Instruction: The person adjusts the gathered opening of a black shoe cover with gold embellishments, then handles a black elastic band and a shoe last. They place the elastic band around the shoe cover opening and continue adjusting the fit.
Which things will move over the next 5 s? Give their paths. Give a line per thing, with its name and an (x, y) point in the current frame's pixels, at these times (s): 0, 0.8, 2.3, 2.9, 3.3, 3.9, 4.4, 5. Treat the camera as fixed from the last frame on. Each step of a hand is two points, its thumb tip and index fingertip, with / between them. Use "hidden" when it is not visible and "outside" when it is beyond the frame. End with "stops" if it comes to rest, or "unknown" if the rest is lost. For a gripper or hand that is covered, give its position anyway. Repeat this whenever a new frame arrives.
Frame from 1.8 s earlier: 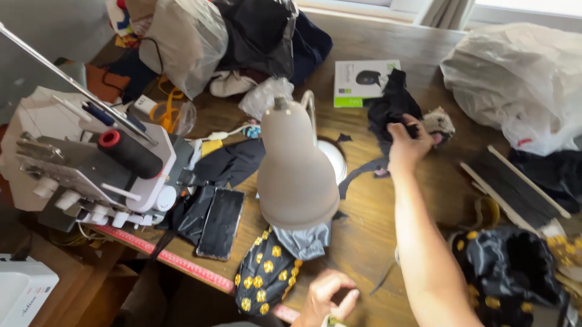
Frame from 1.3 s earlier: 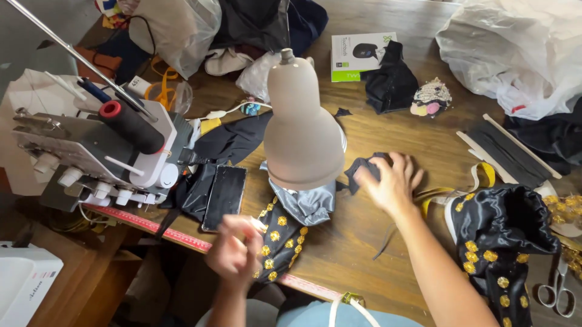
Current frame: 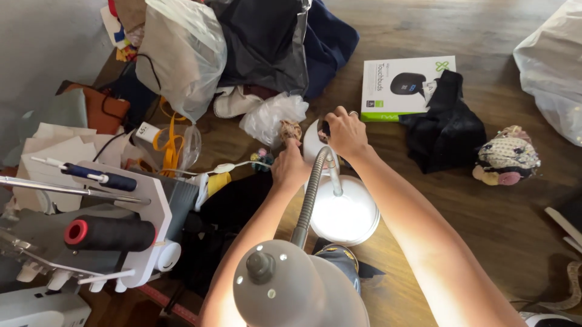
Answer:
black fabric scraps: (326, 129) (396, 268) outside outside outside outside outside outside
left hand: (321, 159)/(300, 146) (342, 237)/(337, 189) outside/(271, 298) outside/(320, 288) outside/(301, 311) outside outside outside
right hand: (327, 137)/(327, 121) (374, 264)/(375, 251) outside outside outside outside outside outside

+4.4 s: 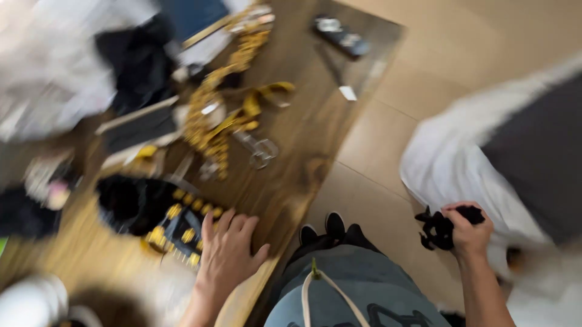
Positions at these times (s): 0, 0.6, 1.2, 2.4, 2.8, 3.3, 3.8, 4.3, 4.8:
black fabric scraps: (443, 226) (485, 315) (573, 266) hidden hidden hidden hidden hidden hidden
shoe in gathered black cover with gold embellishments: (164, 218) hidden hidden (164, 222) (164, 222) (161, 221) (155, 221) (147, 239) (147, 239)
yellow measuring tape: (147, 156) (147, 156) (147, 156) (147, 156) (147, 156) (147, 156) (147, 156) (132, 248) (76, 278)
left hand: (266, 247)/(255, 222) (309, 199)/(310, 171) (319, 228)/(310, 197) unknown
right hand: (446, 211)/(449, 210) (507, 321)/(503, 325) outside (361, 143)/(362, 151) (262, 117)/(247, 102) (238, 111)/(230, 102) (181, 148)/(167, 143) (144, 163)/(142, 164) (154, 160)/(147, 160)

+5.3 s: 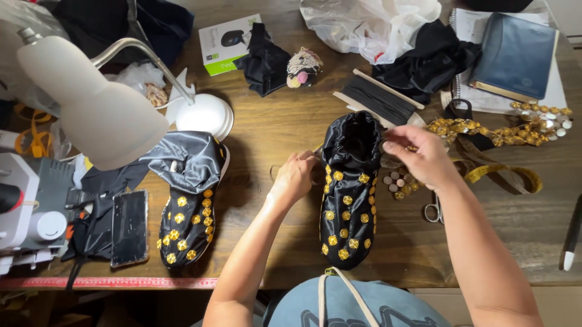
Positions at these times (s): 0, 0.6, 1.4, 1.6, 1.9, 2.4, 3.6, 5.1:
length of black elastic band: (384, 133) (390, 142) (381, 125) (375, 130) (456, 152) (441, 139) (366, 121) (365, 117)
yellow measuring tape: (316, 153) (312, 119) (296, 132) stops
left hand: (309, 170)/(317, 162) (279, 117)/(272, 104) (370, 124)/(375, 117) (349, 108)/(349, 104) (385, 68)/(386, 71) (328, 45)/(332, 43) (336, 124)/(337, 126) (336, 135)/(333, 135)
right hand: (387, 146)/(383, 145) (397, 146)/(392, 150) (397, 137)/(386, 131) (406, 167)/(395, 160) (473, 179)/(463, 166) (450, 156)/(453, 142) (398, 151)/(399, 144) (401, 161)/(400, 149)

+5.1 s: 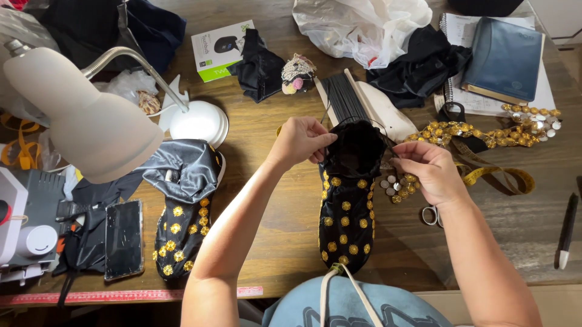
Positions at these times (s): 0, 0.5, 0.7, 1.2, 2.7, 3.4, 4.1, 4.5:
length of black elastic band: (359, 120) (356, 117) (358, 121) (358, 118) (349, 32) (291, 75) (323, 106) (369, 133)
left hand: (330, 138)/(328, 139) (334, 137)/(330, 134) (328, 133)/(328, 130) (325, 145)/(331, 134) outside (255, 71)/(271, 59) (277, 134)/(287, 119) (315, 145)/(326, 135)
right hand: (396, 163)/(394, 151) (395, 163)/(396, 149) (394, 164)/(397, 150) (395, 161)/(397, 148) (351, 86)/(354, 91) (306, 84)/(305, 79) (364, 84)/(359, 85) (413, 109)/(407, 111)

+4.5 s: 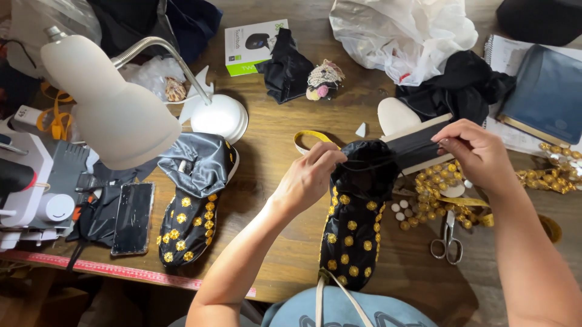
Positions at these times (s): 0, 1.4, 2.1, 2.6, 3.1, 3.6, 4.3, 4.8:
length of black elastic band: (389, 159) (373, 171) (379, 167) (391, 165) (391, 158) (396, 142) (394, 148) (392, 163)
left hand: (331, 163)/(343, 155) (344, 164)/(345, 144) (353, 165)/(354, 146) (368, 152)/(377, 147) (362, 147)/(383, 145) (366, 152)/(388, 145) (375, 153)/(385, 145) (393, 157)/(389, 157)
right hand: (441, 140)/(435, 140) (418, 228)/(411, 225) (411, 179)/(412, 174) (405, 178)/(406, 176) (398, 179)/(401, 176) (395, 184)/(407, 119) (390, 182)/(391, 164) (398, 177)/(394, 168)

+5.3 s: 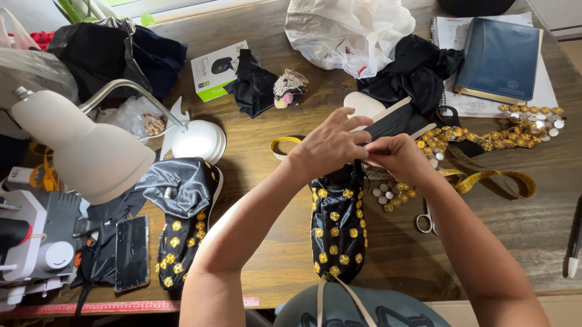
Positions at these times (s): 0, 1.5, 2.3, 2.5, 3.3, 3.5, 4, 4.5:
length of black elastic band: (364, 153) (374, 137) (396, 135) (396, 136) (401, 140) (398, 140) (402, 133) (397, 124)
yellow-green thread snips: (326, 277) (326, 277) (326, 277) (338, 287) (391, 281) (423, 237) (411, 159) (403, 148)
left hand: (362, 156)/(361, 156) (352, 156)/(364, 145) (393, 133)/(397, 135) (395, 133)/(399, 136) (403, 137)/(403, 139) (397, 137)/(400, 139) (395, 133)/(398, 137) (392, 125)/(393, 130)
right hand: (363, 160)/(360, 154) (387, 136)/(383, 129) (385, 282)/(372, 290) (357, 280)/(384, 296) (397, 308)/(386, 296) (418, 245)/(405, 241) (416, 142)/(393, 159) (403, 139)/(397, 160)

